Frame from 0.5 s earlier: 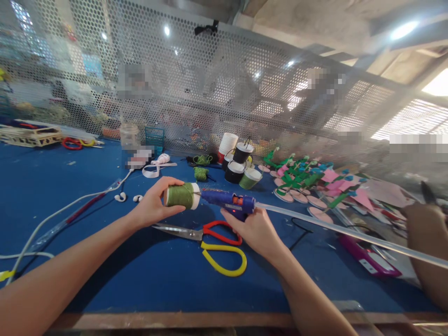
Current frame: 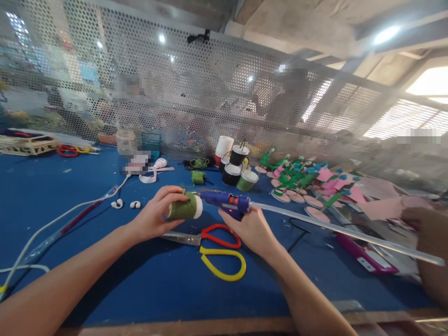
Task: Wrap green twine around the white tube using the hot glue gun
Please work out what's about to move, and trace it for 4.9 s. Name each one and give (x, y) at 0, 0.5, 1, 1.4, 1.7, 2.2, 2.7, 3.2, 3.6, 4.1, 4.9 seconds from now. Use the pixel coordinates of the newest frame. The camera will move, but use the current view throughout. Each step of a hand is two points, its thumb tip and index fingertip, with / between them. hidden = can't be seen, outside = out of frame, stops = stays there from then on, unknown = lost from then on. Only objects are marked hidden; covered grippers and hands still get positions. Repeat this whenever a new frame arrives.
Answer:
white tube wrapped in green twine: (185, 207) (183, 202) (181, 199) (186, 206) (186, 210) (186, 207) (191, 214) (194, 216) (195, 217) (196, 217) (193, 210)
blue hot glue gun: (228, 202) (239, 188) (230, 193) (223, 200) hidden hidden hidden hidden hidden hidden hidden
left hand: (181, 217)/(188, 200) (183, 212)/(184, 191) (183, 211)/(181, 188) (185, 216)/(188, 196) (186, 220)/(191, 199) (187, 221)/(188, 192) (192, 227)/(190, 201) (191, 230)/(194, 204) (192, 231)/(196, 206) (193, 230)/(196, 208) (191, 229)/(194, 201)
right hand: (221, 209)/(222, 214) (224, 199)/(228, 202) (223, 196)/(227, 205) (228, 199)/(232, 204) (193, 204)/(195, 202) (201, 196)/(204, 196) (204, 195)/(204, 188) (204, 194)/(205, 187) (204, 193)/(206, 187) (204, 195)/(205, 189) (206, 198)/(207, 207)

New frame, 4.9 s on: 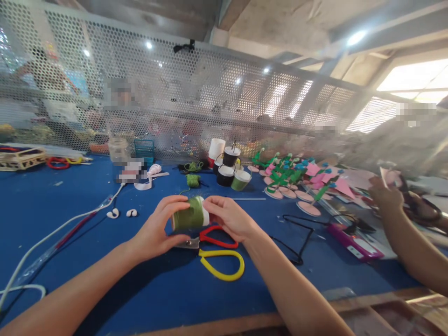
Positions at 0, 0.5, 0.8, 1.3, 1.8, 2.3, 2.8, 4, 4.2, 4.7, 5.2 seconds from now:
white tube wrapped in green twine: (190, 215) (188, 218) (190, 221) (189, 220) (193, 229) (194, 230) (195, 229) (195, 228) (192, 218) (186, 215) (188, 225)
left hand: (189, 234)/(190, 206) (189, 224)/(188, 204) (189, 231)/(192, 210) (187, 230)/(193, 212) (194, 235)/(194, 215) (196, 237)/(195, 216) (194, 239)/(195, 216) (194, 238)/(196, 215) (192, 230)/(191, 206) (189, 227)/(186, 201) (193, 234)/(191, 213)
right hand: (201, 202)/(203, 210) (204, 195)/(204, 203) (199, 204)/(201, 207) (204, 202)/(206, 207) (205, 200)/(205, 196) (205, 199)/(204, 198) (202, 206)/(201, 204) (200, 207)/(199, 204) (202, 198)/(203, 200) (195, 206)/(198, 214) (203, 192)/(191, 206)

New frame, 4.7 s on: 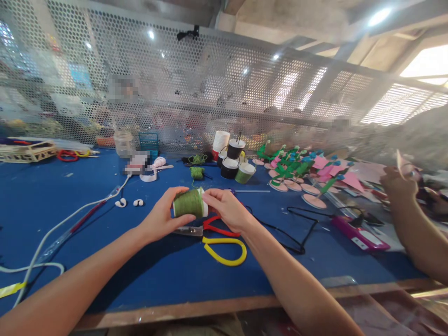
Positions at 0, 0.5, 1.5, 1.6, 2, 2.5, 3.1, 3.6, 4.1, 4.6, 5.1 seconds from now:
white tube wrapped in green twine: (190, 203) (192, 213) (197, 221) (194, 213) (188, 203) (184, 199) (179, 193) stops
blue hot glue gun: hidden hidden (231, 192) (229, 192) (225, 193) (221, 194) (229, 186) (221, 190) stops
left hand: (193, 215)/(189, 191) (196, 221)/(194, 202) (198, 227)/(198, 206) (195, 219)/(195, 201) (191, 207)/(189, 191) (189, 203)/(186, 189) (182, 199)/(179, 183) (183, 203)/(182, 185) (182, 201)/(181, 183) (183, 203)/(184, 185) (182, 199)/(179, 183)
right hand: (198, 195)/(201, 203) (206, 182)/(194, 196) (202, 175)/(188, 196) (213, 174)/(205, 186) (229, 197)/(230, 201) (228, 195)/(229, 202) (217, 195)/(217, 201) (214, 199)/(218, 206) (216, 200)/(217, 205) (216, 199)/(222, 208) (217, 201)/(216, 204)

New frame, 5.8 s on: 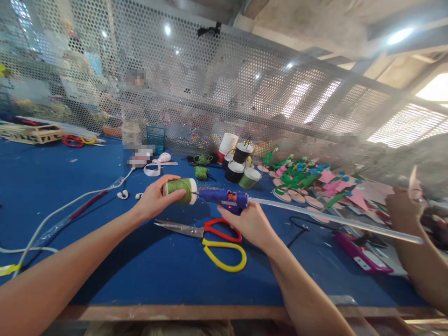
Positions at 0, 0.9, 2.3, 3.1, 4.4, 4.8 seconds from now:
blue hot glue gun: (226, 198) (229, 194) (226, 196) (224, 198) (230, 189) (235, 183)
left hand: (185, 191)/(180, 180) (187, 202)/(188, 184) (184, 196)/(182, 180) (183, 193)/(180, 179) (184, 206)/(190, 189) (182, 193)/(181, 176)
right hand: (220, 205)/(222, 213) (223, 202)/(226, 210) (221, 203)/(220, 208) (219, 206)/(224, 215) (219, 198)/(224, 206) (230, 186)/(232, 196)

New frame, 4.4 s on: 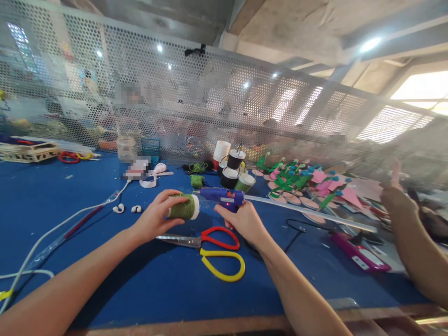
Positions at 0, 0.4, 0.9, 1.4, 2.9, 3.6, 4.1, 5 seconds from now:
white tube wrapped in green twine: (183, 207) (176, 197) (186, 208) (188, 210) (192, 218) (195, 219) (195, 220) (187, 206)
left hand: (182, 217)/(187, 199) (178, 204)/(177, 187) (183, 217)/(190, 202) (181, 218)/(197, 215) (193, 228)/(194, 205) (195, 233)/(198, 210) (192, 234)/(197, 213) (188, 216)/(186, 197)
right hand: (216, 207)/(221, 215) (226, 193)/(228, 204) (215, 194)/(215, 196) (194, 206)/(192, 211) (209, 188)/(209, 184) (203, 196)/(203, 192) (202, 200)/(201, 197) (207, 188)/(205, 199)

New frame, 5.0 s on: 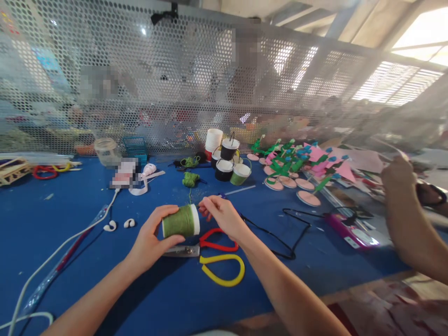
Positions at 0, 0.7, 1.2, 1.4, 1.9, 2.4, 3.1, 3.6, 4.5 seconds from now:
white tube wrapped in green twine: (181, 222) (174, 205) (151, 223) (155, 205) (181, 206) (179, 211) (180, 211) (186, 213) (181, 200)
left hand: (183, 234)/(179, 211) (180, 208)/(173, 195) (155, 233)/(155, 212) (163, 204)/(155, 194) (188, 213)/(178, 197) (181, 221)/(177, 201) (183, 221)/(179, 194) (189, 222)/(189, 195) (183, 210)/(185, 187)
right hand: (200, 198)/(200, 208) (186, 209)/(185, 207) (188, 196)/(185, 202) (187, 193)/(184, 199) (201, 184)/(195, 191) (191, 182)/(188, 198) (188, 198)/(192, 200) (184, 200)/(187, 204) (226, 210)/(223, 206)

